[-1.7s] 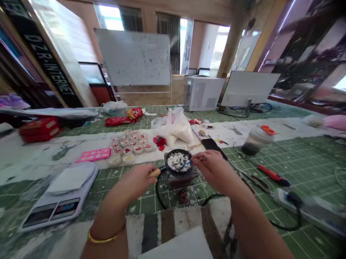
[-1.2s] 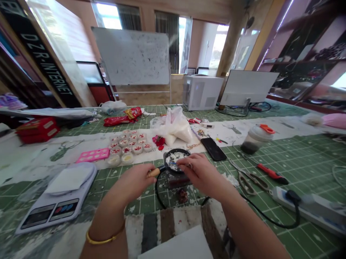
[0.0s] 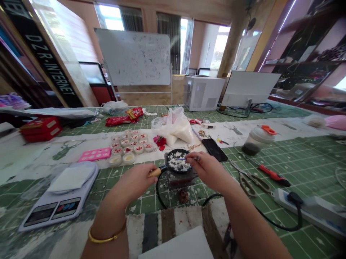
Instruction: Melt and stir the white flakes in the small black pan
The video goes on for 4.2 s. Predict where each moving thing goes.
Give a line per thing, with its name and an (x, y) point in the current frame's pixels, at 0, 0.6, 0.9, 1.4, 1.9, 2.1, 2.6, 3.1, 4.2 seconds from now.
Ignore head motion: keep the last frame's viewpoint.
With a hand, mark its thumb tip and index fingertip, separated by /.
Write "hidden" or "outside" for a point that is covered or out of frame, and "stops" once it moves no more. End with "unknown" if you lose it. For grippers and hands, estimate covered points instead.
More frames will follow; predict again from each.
thin blue metal stirring spoon: (187, 158) (196, 153) (195, 155) (186, 161) (196, 156) (186, 161) (197, 159) (184, 166) (186, 165)
right hand: (191, 158)/(186, 159) (200, 151)/(197, 153) (196, 152)/(192, 155) (193, 157)/(189, 161) (197, 157)/(194, 159) (193, 160)/(189, 161) (197, 158)/(195, 162) (189, 164)/(184, 166) (189, 164)/(186, 163)

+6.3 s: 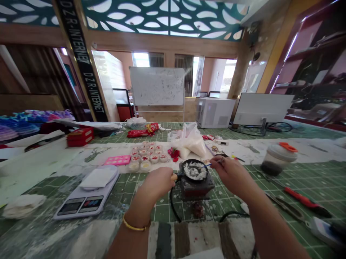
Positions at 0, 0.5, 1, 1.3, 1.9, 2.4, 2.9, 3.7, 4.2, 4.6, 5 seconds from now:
thin blue metal stirring spoon: (210, 164) (211, 167) (200, 171) (200, 174) (207, 170) (195, 171) (209, 167) (196, 171) (200, 170) (196, 166) (199, 165)
right hand: (212, 161)/(210, 164) (214, 164)/(212, 169) (205, 169)/(201, 173) (205, 172)/(200, 174) (207, 168)/(204, 172) (203, 171)/(198, 171) (209, 163)/(207, 167) (202, 170)/(197, 171) (204, 168)/(199, 170) (201, 165)/(197, 165) (204, 167)/(201, 168)

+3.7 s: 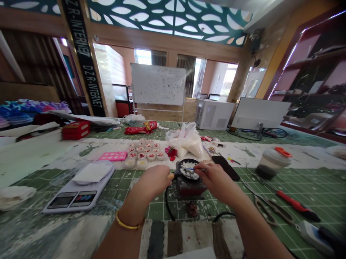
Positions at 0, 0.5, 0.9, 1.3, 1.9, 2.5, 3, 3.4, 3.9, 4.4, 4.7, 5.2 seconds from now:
thin blue metal stirring spoon: (194, 170) (198, 169) (194, 165) (197, 164) (198, 172) (209, 163) (210, 172) (206, 172) (198, 167) (203, 170) (205, 165) (206, 161)
right hand: (200, 169)/(195, 170) (202, 168)/(197, 169) (199, 165)/(195, 164) (202, 166)/(199, 167) (202, 170)/(197, 171) (212, 161)/(210, 165) (210, 167)/(208, 176) (207, 169)/(204, 174) (203, 168)/(200, 170) (202, 168)/(200, 172) (205, 162)/(203, 166) (207, 159)/(206, 163)

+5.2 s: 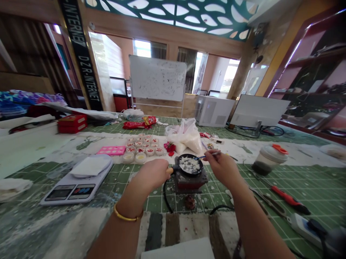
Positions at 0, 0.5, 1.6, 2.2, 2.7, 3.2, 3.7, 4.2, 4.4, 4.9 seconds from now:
thin blue metal stirring spoon: (205, 156) (206, 155) (208, 155) (208, 166) (203, 169) (191, 164) (202, 160) (201, 166) (200, 161) (203, 166)
right hand: (206, 154)/(204, 158) (208, 153)/(205, 157) (212, 152)/(208, 157) (209, 162)/(209, 169) (205, 166)/(203, 171) (196, 165)/(192, 166) (203, 157)/(201, 160) (202, 164)/(198, 169) (203, 161)/(199, 162) (203, 164)/(200, 168)

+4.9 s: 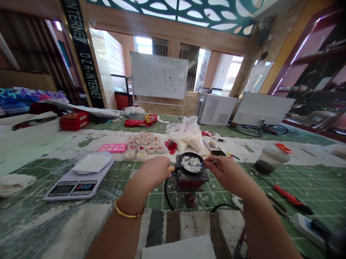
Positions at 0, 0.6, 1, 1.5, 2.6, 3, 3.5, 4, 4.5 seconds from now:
thin blue metal stirring spoon: (204, 164) (205, 160) (206, 160) (204, 158) (204, 159) (207, 158) (202, 161) (206, 161) (194, 162)
right hand: (204, 161)/(201, 166) (206, 160)/(203, 163) (206, 157)/(203, 159) (206, 160)/(204, 163) (203, 160)/(200, 163) (206, 155)/(204, 158) (208, 161)/(204, 163) (205, 160)/(203, 163) (199, 162)/(194, 164)

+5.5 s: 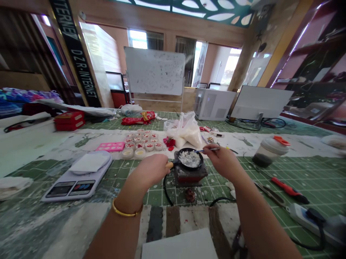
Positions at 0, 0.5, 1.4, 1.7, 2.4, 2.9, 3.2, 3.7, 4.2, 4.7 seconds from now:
thin blue metal stirring spoon: (204, 150) (203, 151) (207, 150) (206, 160) (194, 161) (198, 154) (191, 157) (189, 159) (197, 158) (187, 157)
right hand: (204, 149)/(201, 152) (207, 152)/(205, 155) (209, 148)/(206, 153) (206, 155)/(206, 161) (197, 159)/(193, 161) (199, 156)/(196, 158) (196, 157)/(192, 158) (192, 157)/(188, 158) (197, 156)/(194, 161) (193, 156)/(187, 155)

